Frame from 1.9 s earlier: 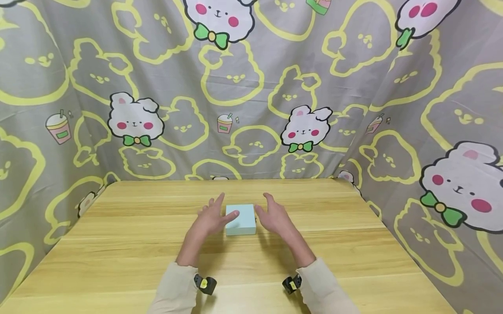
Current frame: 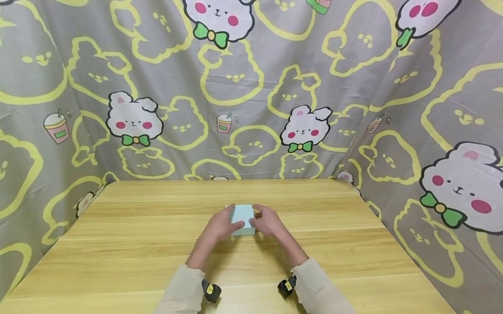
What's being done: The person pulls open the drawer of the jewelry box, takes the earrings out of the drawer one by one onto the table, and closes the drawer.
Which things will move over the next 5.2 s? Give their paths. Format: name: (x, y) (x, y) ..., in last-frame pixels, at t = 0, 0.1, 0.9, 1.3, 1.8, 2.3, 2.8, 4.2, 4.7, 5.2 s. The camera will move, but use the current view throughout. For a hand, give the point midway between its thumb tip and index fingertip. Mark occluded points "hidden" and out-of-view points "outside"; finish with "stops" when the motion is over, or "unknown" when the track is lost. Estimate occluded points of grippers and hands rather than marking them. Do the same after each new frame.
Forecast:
right hand: (251, 214) (251, 214) (250, 216) (250, 216) (250, 216) (251, 214) (253, 218) (253, 222) stops

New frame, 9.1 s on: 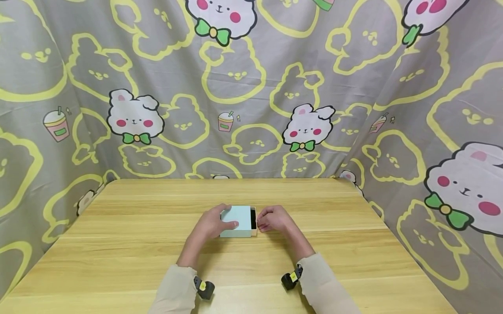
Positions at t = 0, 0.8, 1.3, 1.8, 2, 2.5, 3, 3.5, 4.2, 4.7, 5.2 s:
right hand: (258, 223) (260, 223) (262, 223) (263, 222) (264, 222) (266, 222) stops

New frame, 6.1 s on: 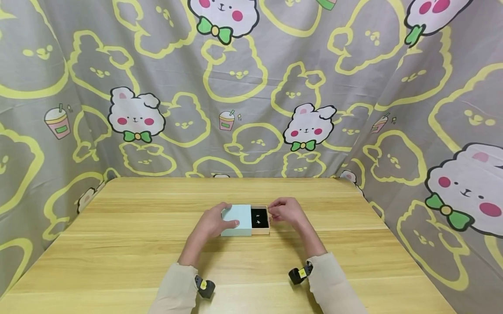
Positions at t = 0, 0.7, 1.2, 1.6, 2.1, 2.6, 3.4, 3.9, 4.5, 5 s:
right hand: (269, 210) (261, 215) (257, 219) (255, 222) (256, 223) stops

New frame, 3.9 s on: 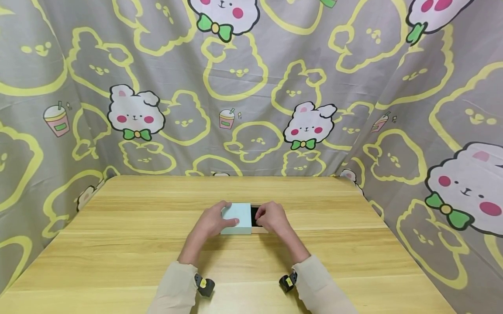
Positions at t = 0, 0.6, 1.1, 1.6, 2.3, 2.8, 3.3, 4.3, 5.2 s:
small silver earring: hidden (257, 220) (257, 219) (257, 219) (261, 216) (264, 213) (271, 209) (281, 208) (284, 211)
right hand: (258, 223) (258, 222) (259, 223) (259, 222) (262, 217) (265, 213) (272, 209) (283, 207) (286, 211)

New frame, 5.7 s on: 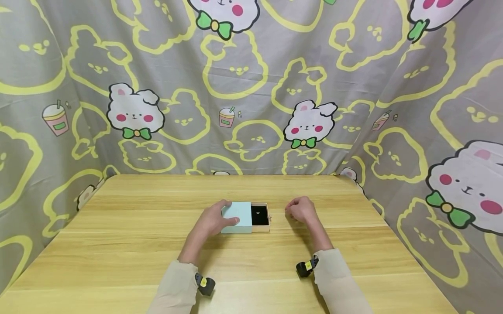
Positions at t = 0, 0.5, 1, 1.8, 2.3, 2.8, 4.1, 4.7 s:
right hand: (288, 212) (289, 212) (289, 213) (289, 213) (289, 211) (284, 207) (268, 210) (263, 209)

